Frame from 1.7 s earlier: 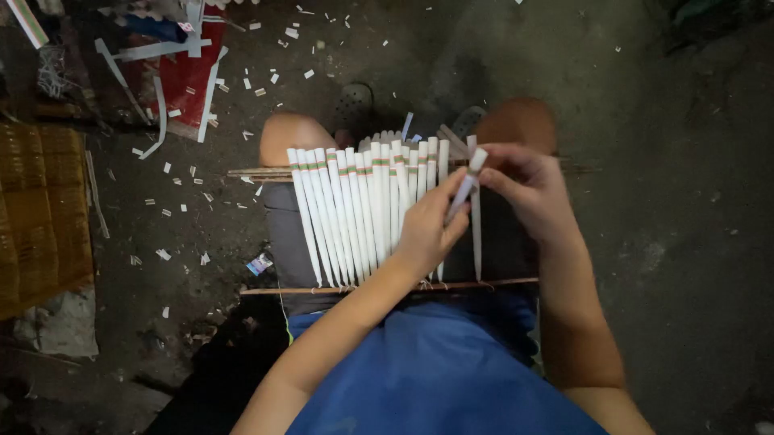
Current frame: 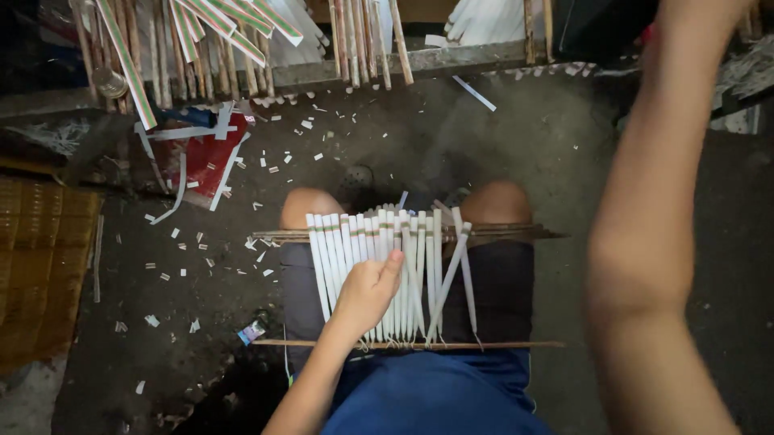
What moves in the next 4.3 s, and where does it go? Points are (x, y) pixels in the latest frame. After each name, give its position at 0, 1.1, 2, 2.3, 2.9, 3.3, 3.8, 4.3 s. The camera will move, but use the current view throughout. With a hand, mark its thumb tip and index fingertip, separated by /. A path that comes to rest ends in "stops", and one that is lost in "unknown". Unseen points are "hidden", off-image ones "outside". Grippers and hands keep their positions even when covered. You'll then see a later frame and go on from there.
small striped paper label: hidden hidden (452, 224) (509, 227) (482, 231) (468, 231) (451, 248) (441, 256)
left hand: (401, 252)/(379, 297) (369, 228)/(374, 218) (429, 242)/(438, 235) (461, 266)/(463, 273) (455, 263)/(450, 227) (461, 257)/(460, 232) (464, 261)/(456, 242) (452, 267)/(451, 246)
right hand: outside (522, 140)/(527, 129) (459, 230)/(459, 231) (519, 232)/(519, 233) (493, 235)/(498, 230) (475, 233)/(479, 228) (456, 247)/(464, 242) (449, 248)/(459, 243)

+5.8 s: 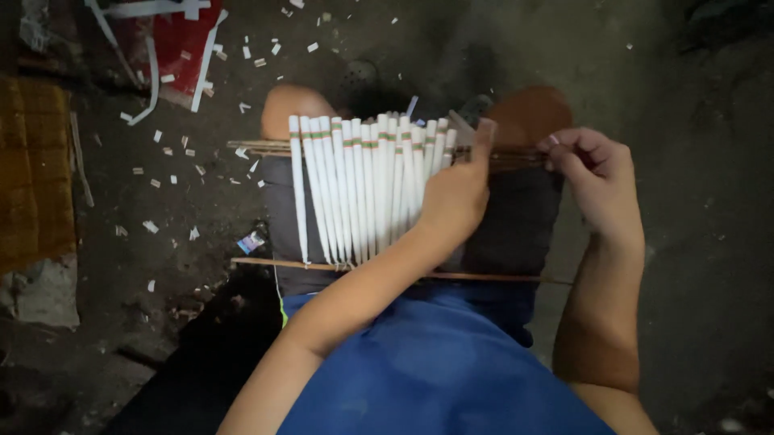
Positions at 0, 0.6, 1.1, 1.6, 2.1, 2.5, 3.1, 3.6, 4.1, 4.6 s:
wooden stick of banded white candles: (375, 199) (376, 194) (379, 197) (375, 195) (362, 183) (377, 141) hidden outside outside outside
left hand: (473, 186)/(484, 131) (498, 176)/(501, 151) (481, 197)/(482, 167) (448, 185)/(464, 171) (176, 180)/(205, 195) (402, 234)/(386, 123) (314, 186)/(318, 184) (324, 154)/(338, 152) (338, 172)/(346, 150) (348, 179)/(354, 149)
right hand: (551, 148)/(542, 141) (506, 151)/(513, 142) (482, 168)/(491, 161) (482, 195)/(510, 146) (492, 276)/(499, 279) (517, 206)/(522, 214) unknown

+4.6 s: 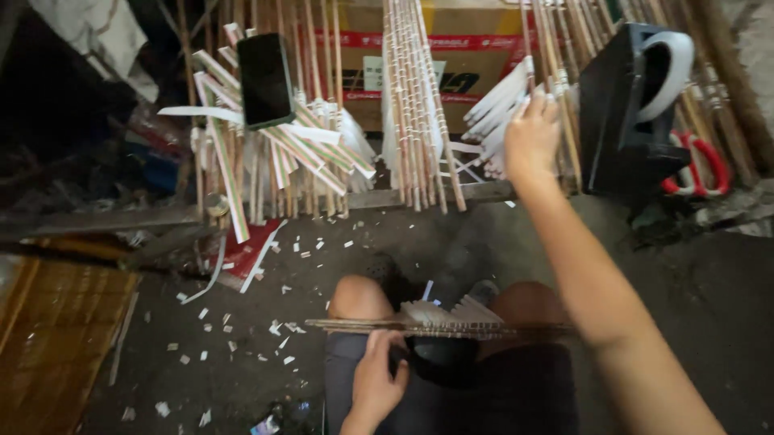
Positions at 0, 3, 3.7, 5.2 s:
wooden stick of banded white candles: (505, 115) (525, 148) (525, 148) hidden
left hand: (397, 363)/(402, 338) (402, 346)/(393, 359) (392, 329)/(393, 326) (426, 371)/(407, 335)

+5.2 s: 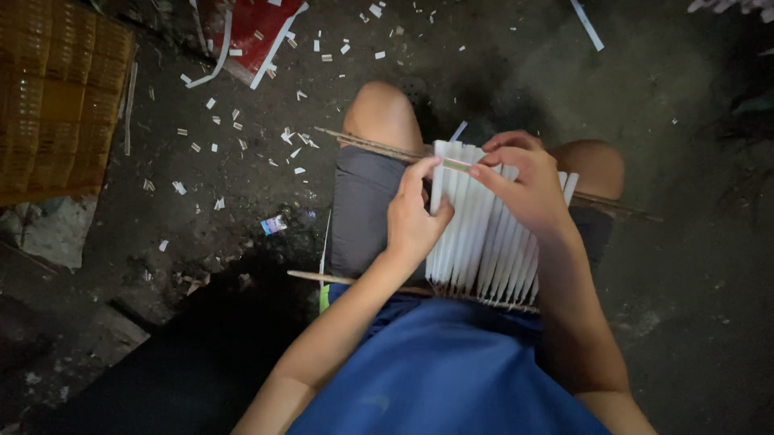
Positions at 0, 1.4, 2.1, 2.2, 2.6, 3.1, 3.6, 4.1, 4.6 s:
small striped paper label: (456, 164) (412, 158) (412, 158) (412, 158) (412, 158) (412, 158) (412, 158) hidden hidden
small striped paper label: hidden hidden hidden (477, 156) (487, 160) (465, 172) (445, 193) hidden hidden
left hand: (447, 200)/(436, 156) (383, 157)/(390, 137) (406, 167)/(425, 152) (439, 184)/(441, 172) (450, 201)/(442, 143) (468, 189)/(459, 169) (450, 207)/(450, 187) (408, 174)/(424, 171) (394, 195)/(416, 174)
right hand: (471, 171)/(479, 168) (419, 193)/(437, 120) (450, 171)/(445, 167) (488, 152)/(480, 155) (501, 167)/(504, 158) (465, 174)/(471, 170) (447, 195)/(457, 180) outside outside

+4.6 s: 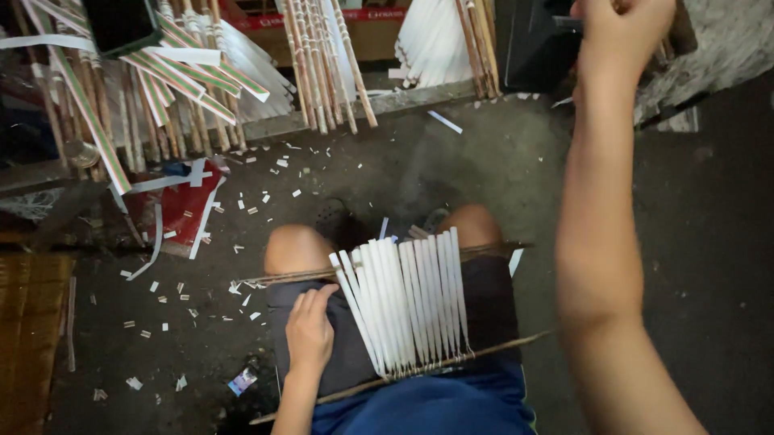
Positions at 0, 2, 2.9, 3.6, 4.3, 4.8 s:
small striped paper label: hidden hidden (349, 270) (369, 260) (363, 272) (347, 287)
left hand: (323, 313)/(335, 289) (296, 263)/(298, 241) (322, 276)/(343, 271) (371, 293)/(353, 263) (374, 282)/(356, 267) (358, 296)/(354, 280)
right hand: outside/(594, 13) (477, 197)/(462, 200) (367, 272)/(370, 278) (381, 263)/(387, 256) (360, 275)/(369, 262) (351, 286)/(360, 279)

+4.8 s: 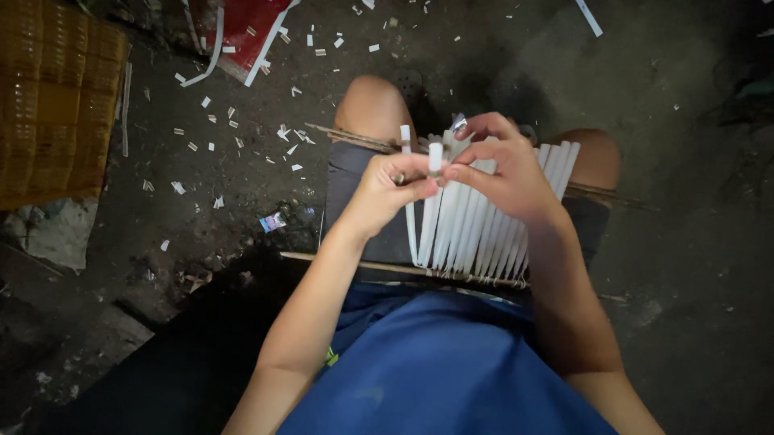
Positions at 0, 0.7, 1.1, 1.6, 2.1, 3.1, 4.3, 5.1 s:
small striped paper label: hidden hidden (404, 167) (515, 149) (479, 150) (460, 186) hidden hidden
left hand: (444, 189)/(445, 169) (370, 160)/(381, 129) (375, 155)/(408, 147) (452, 184)/(457, 169) (462, 191)/(459, 148) (466, 190)/(475, 186) (411, 179)/(417, 154) (404, 176)/(414, 177)
right hand: (443, 174)/(455, 171) (397, 203)/(398, 130) (432, 175)/(428, 153) (525, 155)/(523, 147) (495, 155)/(503, 147) (457, 190)/(469, 160) (637, 118)/(672, 93) unknown

